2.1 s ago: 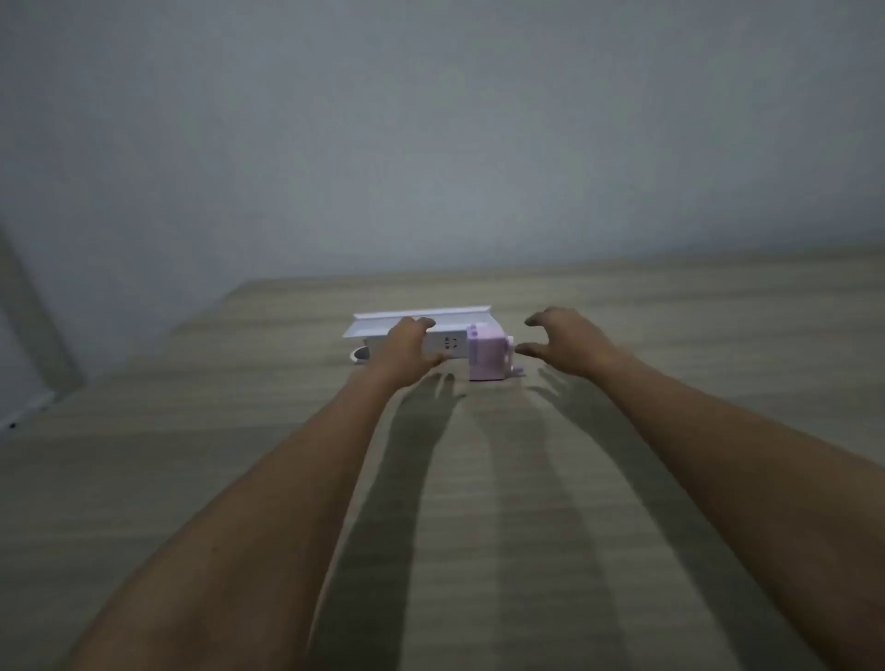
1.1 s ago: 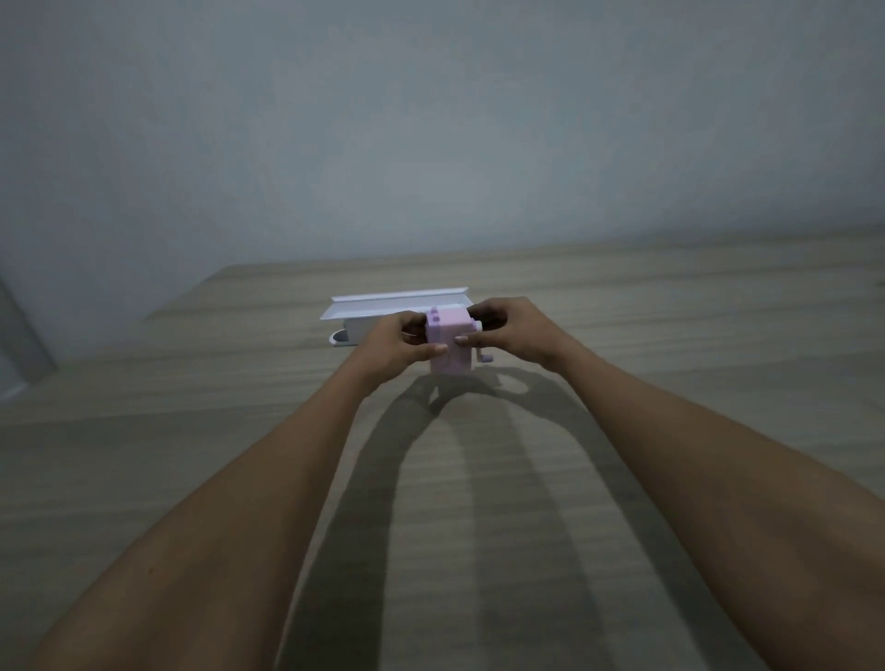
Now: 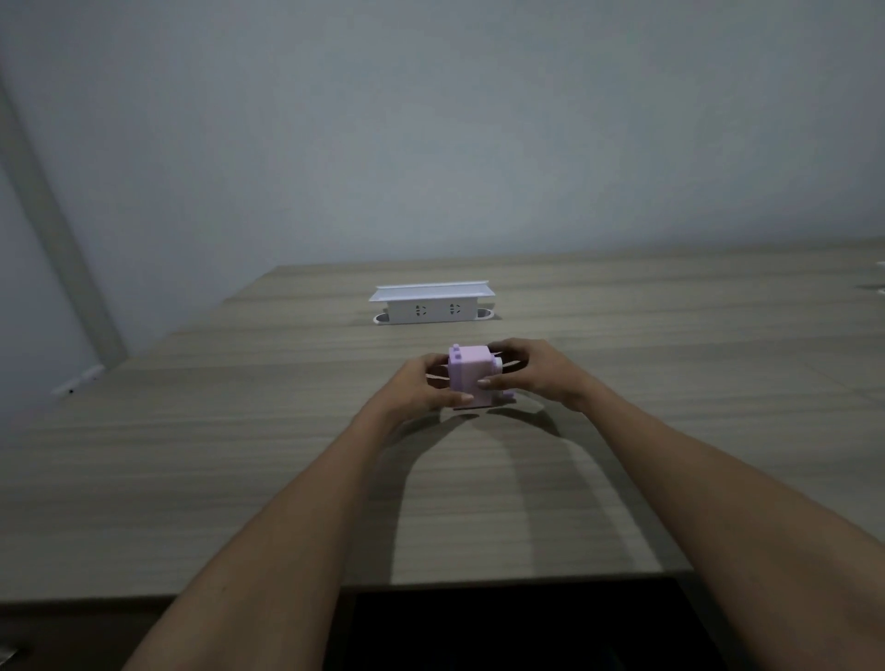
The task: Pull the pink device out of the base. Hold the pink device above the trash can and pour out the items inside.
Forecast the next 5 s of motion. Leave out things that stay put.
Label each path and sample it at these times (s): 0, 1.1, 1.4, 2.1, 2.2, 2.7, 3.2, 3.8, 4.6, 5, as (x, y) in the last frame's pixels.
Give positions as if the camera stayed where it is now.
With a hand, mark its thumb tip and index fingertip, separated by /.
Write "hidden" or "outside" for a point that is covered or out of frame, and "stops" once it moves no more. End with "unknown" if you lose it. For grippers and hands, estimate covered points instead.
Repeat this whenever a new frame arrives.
translucent pink shavings drawer: (463, 396) (409, 371) (429, 318) (687, 291) (761, 306) outside outside outside outside outside
left hand: (467, 401)/(461, 362) (400, 390)/(387, 358) (419, 341)/(406, 308) (675, 314)/(644, 272) (753, 329)/(709, 292) outside outside outside outside outside
right hand: (485, 386)/(485, 352) (482, 381)/(483, 346) (473, 329)/(475, 297) (714, 302)/(710, 268) (790, 320)/(782, 283) outside outside outside outside outside

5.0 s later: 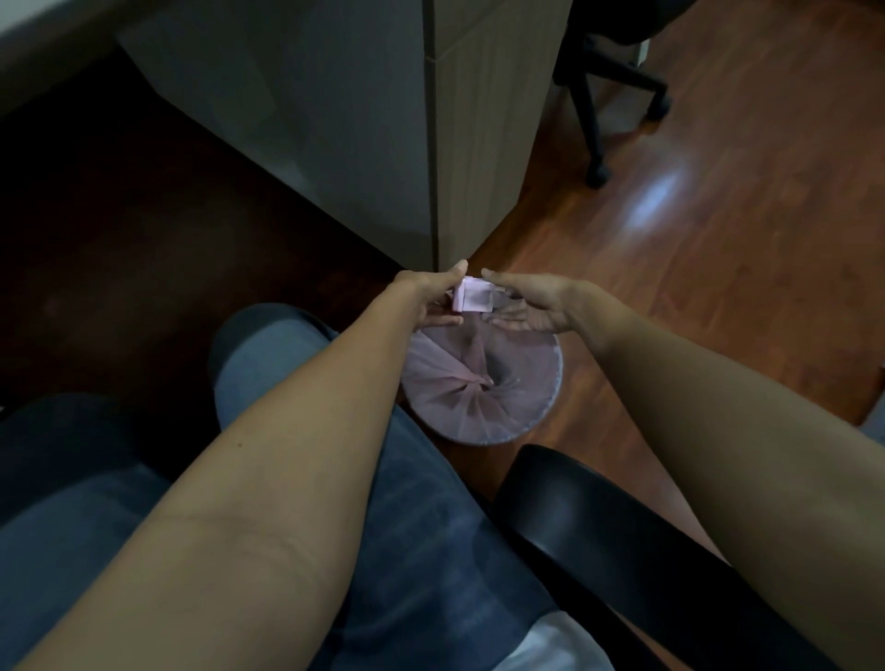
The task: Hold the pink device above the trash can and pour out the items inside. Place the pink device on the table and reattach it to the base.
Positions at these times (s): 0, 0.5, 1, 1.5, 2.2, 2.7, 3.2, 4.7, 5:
translucent pink shavings drawer: (474, 295) (476, 290) (480, 285) (505, 180) outside hidden hidden outside outside
left hand: (473, 264)/(464, 291) (471, 259)/(464, 288) (471, 288)/(461, 292) (486, 212)/(474, 175) outside unknown
right hand: (477, 274)/(486, 294) (480, 268)/(491, 290) (491, 291)/(493, 294) (525, 215)/(519, 172) outside unknown

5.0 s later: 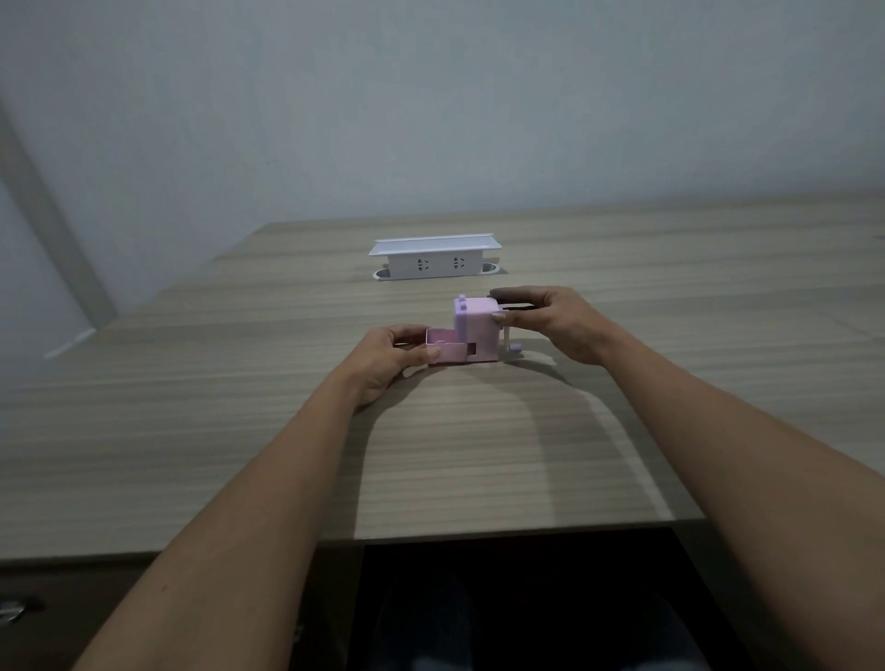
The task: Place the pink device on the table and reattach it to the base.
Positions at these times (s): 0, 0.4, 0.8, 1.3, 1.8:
pink crank pencil sharpener body: (478, 325) (479, 327) (474, 328) (476, 327) (495, 282)
translucent pink shavings drawer: (447, 346) (448, 346) (465, 353) (466, 351) (485, 305)
left hand: (437, 356)/(433, 335) (440, 357)/(436, 336) (465, 356)/(461, 333) (463, 338)/(454, 317) (480, 293)/(476, 274)
right hand: (499, 320)/(494, 297) (499, 320)/(495, 300) (494, 320)/(489, 297) (490, 338)/(484, 308) (507, 293)/(503, 270)

